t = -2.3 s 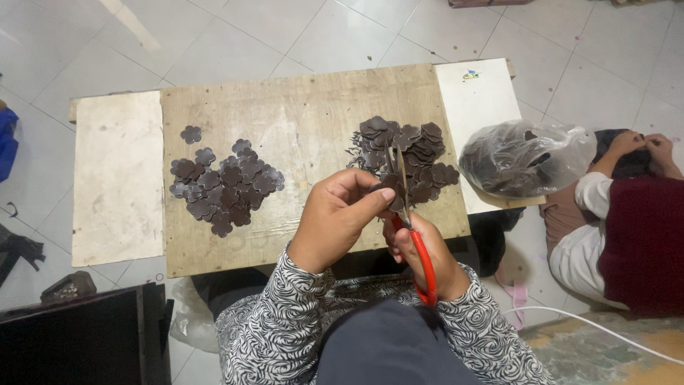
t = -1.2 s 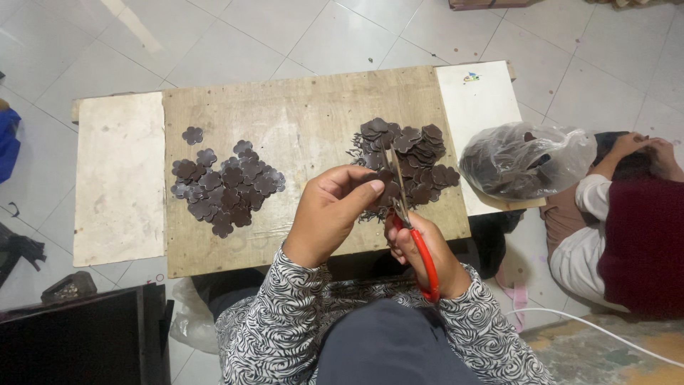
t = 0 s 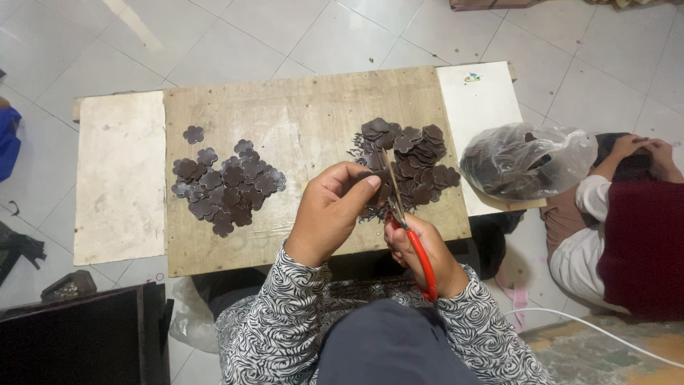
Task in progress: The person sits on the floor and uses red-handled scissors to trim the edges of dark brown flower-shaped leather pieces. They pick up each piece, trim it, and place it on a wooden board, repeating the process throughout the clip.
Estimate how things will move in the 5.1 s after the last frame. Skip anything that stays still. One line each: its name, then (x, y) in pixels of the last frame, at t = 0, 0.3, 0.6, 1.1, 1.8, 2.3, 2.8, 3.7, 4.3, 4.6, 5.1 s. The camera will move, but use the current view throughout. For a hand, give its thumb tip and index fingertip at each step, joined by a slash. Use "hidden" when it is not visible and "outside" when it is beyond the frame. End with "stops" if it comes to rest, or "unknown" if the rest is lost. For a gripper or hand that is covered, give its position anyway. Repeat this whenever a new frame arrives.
dark brown leather flower piece: (376, 185) (371, 182) (368, 179) (366, 175) (373, 173) (373, 172) (372, 170) (372, 173) (368, 171) (371, 173) (371, 175)
left hand: (373, 181)/(377, 182) (371, 180)/(374, 181) (369, 182)/(372, 179) (370, 184)/(367, 171) (378, 181)/(381, 182) (377, 178)/(381, 181) (371, 172)/(376, 179) (372, 177)/(376, 181) (367, 172)/(371, 179) (369, 178)/(375, 185) (371, 180)/(371, 194)

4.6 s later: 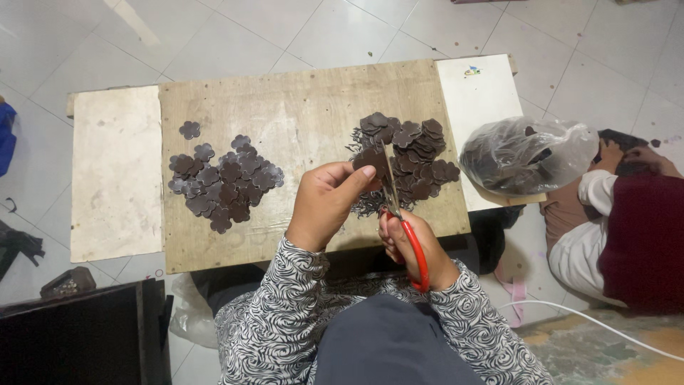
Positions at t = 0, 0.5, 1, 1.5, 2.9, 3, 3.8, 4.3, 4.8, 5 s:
dark brown leather flower piece: (370, 167) (369, 169) (367, 169) (370, 172) (374, 168) (373, 168) (376, 175) (383, 182) stops
left hand: (368, 172)/(373, 179) (369, 174)/(370, 188) (367, 172)/(368, 183) (369, 179)/(368, 188) (373, 176)/(371, 175) (373, 176)/(371, 174) (376, 180)/(377, 178) (379, 183)/(381, 183) stops
right hand: (392, 219)/(387, 237) (391, 221)/(388, 236) (389, 219)/(384, 234) (389, 226)/(383, 238) (393, 220)/(385, 235) (393, 222)/(383, 235) (402, 226)/(383, 239) (405, 229)/(378, 242) (400, 223)/(382, 235) (399, 219)/(386, 233)

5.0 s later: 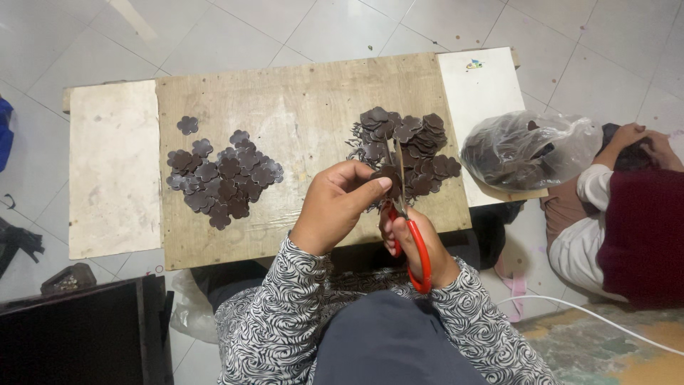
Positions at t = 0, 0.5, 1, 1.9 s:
dark brown leather flower piece: (387, 180) (372, 174) (368, 179) (366, 179)
left hand: (382, 182)/(381, 183) (371, 173)/(375, 170) (368, 177)/(370, 181) (367, 177)/(369, 181)

